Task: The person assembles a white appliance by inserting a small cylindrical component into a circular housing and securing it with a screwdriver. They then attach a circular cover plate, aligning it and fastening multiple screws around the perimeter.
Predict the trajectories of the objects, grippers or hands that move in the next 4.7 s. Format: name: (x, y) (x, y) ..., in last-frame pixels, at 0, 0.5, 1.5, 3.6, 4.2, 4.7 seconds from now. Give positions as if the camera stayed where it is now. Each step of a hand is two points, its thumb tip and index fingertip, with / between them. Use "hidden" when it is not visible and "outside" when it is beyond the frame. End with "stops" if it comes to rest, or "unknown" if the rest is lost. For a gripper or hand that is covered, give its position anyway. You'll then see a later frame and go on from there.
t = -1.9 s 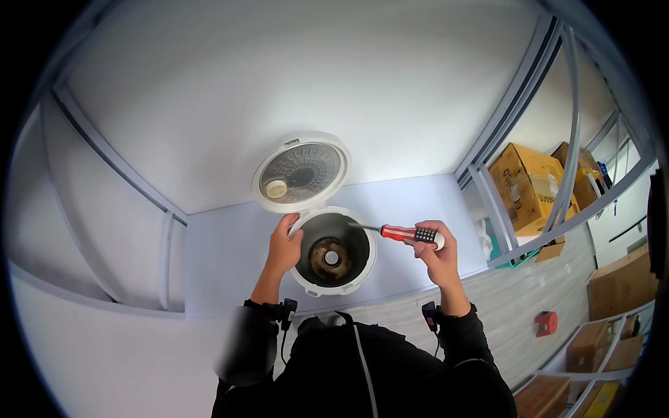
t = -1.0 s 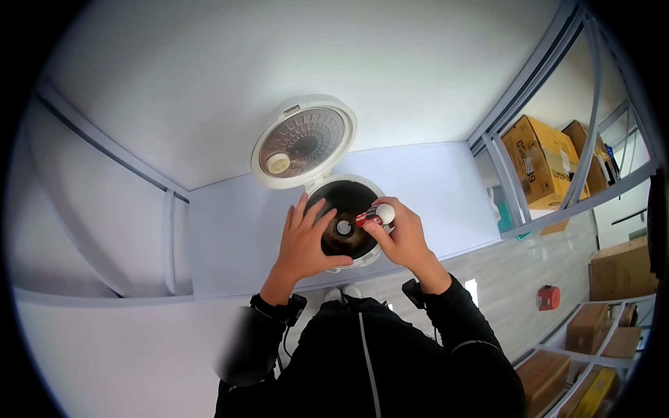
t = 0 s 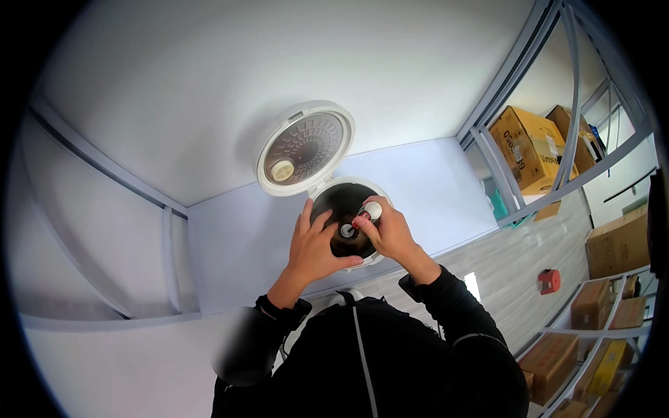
red and white screwdriver: (367, 214) (364, 214) (482, 223) (405, 225) (399, 217) (396, 219)
round white lid cover: (305, 147) (305, 147) (305, 147) (344, 221) stops
right hand: (356, 221)/(364, 203) (353, 221)/(362, 203) (463, 211)/(479, 207) (397, 232)/(395, 216) (377, 225)/(382, 196) (375, 226)/(382, 195)

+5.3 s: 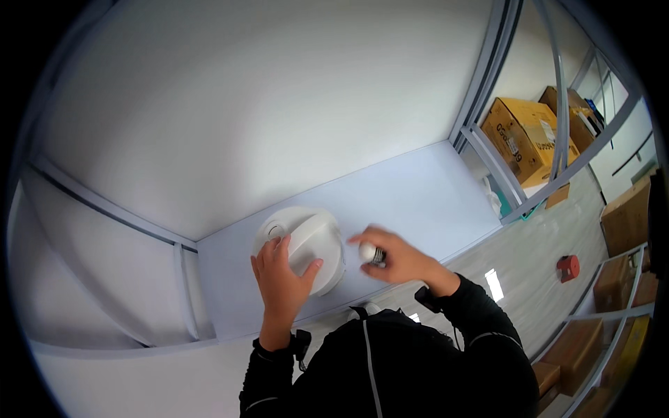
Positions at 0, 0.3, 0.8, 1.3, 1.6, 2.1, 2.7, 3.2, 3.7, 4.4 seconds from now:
red and white screwdriver: (371, 254) (410, 206) (413, 211) (387, 211) (392, 208) (412, 202) (449, 235) (420, 221) hidden hidden
round white lid cover: (298, 250) (297, 248) (300, 251) (300, 249) (244, 263) (314, 238) (373, 244) (377, 237) (375, 239) (381, 238)
small cream valve cap: hidden hidden hidden hidden hidden (352, 231) (401, 247) (403, 228) (400, 224) (416, 226)
left hand: (314, 261)/(287, 237) (296, 253)/(275, 241) (294, 255)/(281, 245) (289, 252)/(276, 243) (236, 252)/(233, 245) (276, 223)/(308, 193) (356, 225)/(385, 216) (374, 238)/(385, 222) (384, 251)/(381, 232) (387, 241)/(387, 229)
right hand: (365, 267)/(349, 242) (406, 207)/(413, 175) (422, 208)/(433, 193) (393, 210)/(404, 194) (405, 210)/(420, 190) (426, 206)/(436, 203) (446, 237)/(461, 234) (421, 230)/(424, 219) (429, 215)/(428, 203) (421, 237)/(417, 214)

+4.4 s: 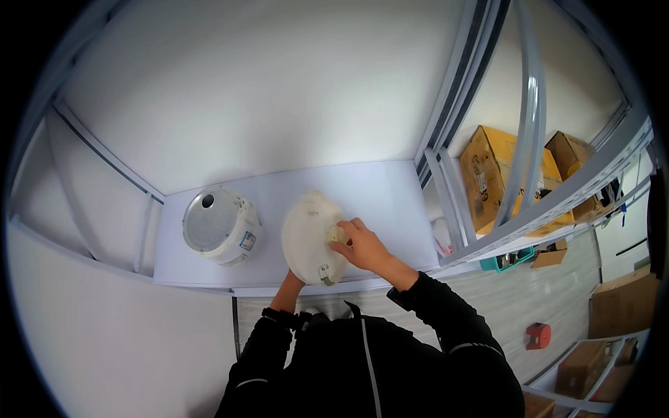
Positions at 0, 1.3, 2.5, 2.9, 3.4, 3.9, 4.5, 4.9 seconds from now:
round white lid cover: (315, 239) (304, 222) (343, 211) (346, 214) (336, 205) (332, 206) (338, 209) (345, 213)
small cream valve cap: (336, 235) (400, 231) (394, 232) (393, 232) (386, 217) hidden hidden hidden
left hand: (311, 242)/(320, 231) (297, 227)/(310, 210) (341, 204)/(351, 187) (344, 202)/(356, 187) (338, 199)/(354, 184) (318, 195)/(330, 181) (327, 201)/(337, 182) unknown
right hand: (334, 246)/(338, 223) (392, 234)/(401, 221) (397, 232)/(402, 231) (394, 235)/(398, 234) (391, 219)/(393, 218) (381, 216)/(382, 214) (377, 226)/(378, 210) (405, 231)/(409, 230)

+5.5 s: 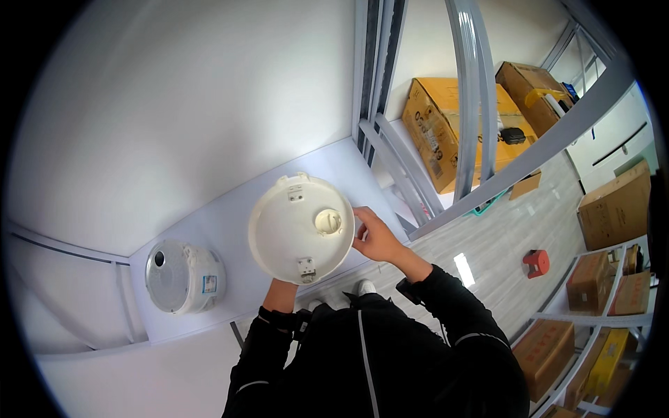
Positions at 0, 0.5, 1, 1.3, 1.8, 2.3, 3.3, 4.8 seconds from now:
red and white screwdriver: hidden hidden hidden hidden hidden (303, 259) (356, 226) (332, 229)
round white lid cover: (301, 229) (300, 241) (265, 243) (269, 243) (261, 230) (242, 255) (294, 220) (302, 236)
left hand: (278, 225)/(291, 202) (276, 235)/(290, 214) (257, 247)/(267, 226) (260, 245)/(269, 224) (264, 239)/(273, 222) (246, 258)/(245, 246) (295, 227)/(295, 217) (302, 261)/(291, 252)
right hand: (347, 241)/(346, 213) (338, 240)/(334, 217) (352, 229)/(351, 211) (349, 227)/(350, 208) (329, 242)/(328, 231) (298, 271)/(295, 245) (367, 240)/(366, 225) (336, 236)/(334, 215)

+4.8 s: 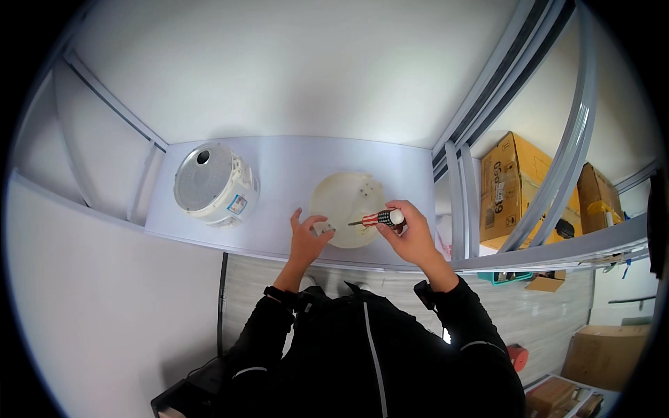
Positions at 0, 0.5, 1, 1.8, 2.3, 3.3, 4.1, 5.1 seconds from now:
red and white screwdriver: (378, 218) (362, 223) (352, 226) (352, 226) (352, 226) (345, 229) (338, 228) (327, 225)
left hand: (330, 233)/(325, 220) (334, 231)/(330, 222) (337, 233)/(335, 224) (338, 232)/(336, 224) (338, 233)/(336, 223) (338, 232)/(336, 224) (337, 228)/(336, 223) (339, 227)/(340, 227)
right hand: (379, 226)/(387, 206) (366, 234)/(372, 212) (356, 237)/(361, 214) (357, 236)/(361, 215) (356, 236)/(360, 216) (339, 234)/(360, 224) (335, 234)/(331, 213) (321, 230)/(320, 201)

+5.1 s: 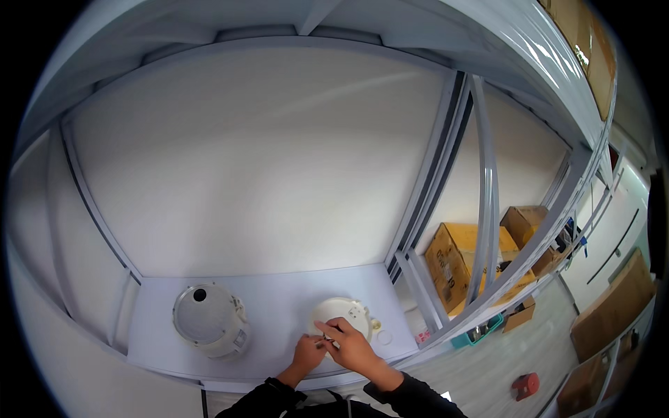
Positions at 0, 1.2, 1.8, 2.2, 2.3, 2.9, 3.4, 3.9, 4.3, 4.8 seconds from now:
red and white screwdriver: (328, 340) (301, 330) (326, 305) (371, 297) (382, 302) (414, 315) (379, 315) (340, 327) (336, 335) (339, 332)
round white lid cover: (341, 324) (315, 319) (312, 323) stops
left hand: (327, 345)/(327, 345) (299, 338)/(297, 334) (300, 339)/(297, 337) (335, 339)/(335, 335) (344, 340)/(346, 337) (357, 344)/(361, 338) (311, 342)/(309, 330) (314, 364)/(309, 344) (328, 363)/(322, 346) (330, 363)/(322, 346)
right hand: (323, 345)/(318, 322) (299, 335)/(293, 313) (325, 310)/(332, 286) (373, 303)/(387, 282) (384, 307)/(398, 287) (414, 320)/(426, 304) (380, 321)/(389, 302) (342, 333)/(346, 312) (337, 341)/(339, 322) (338, 339)/(343, 320)

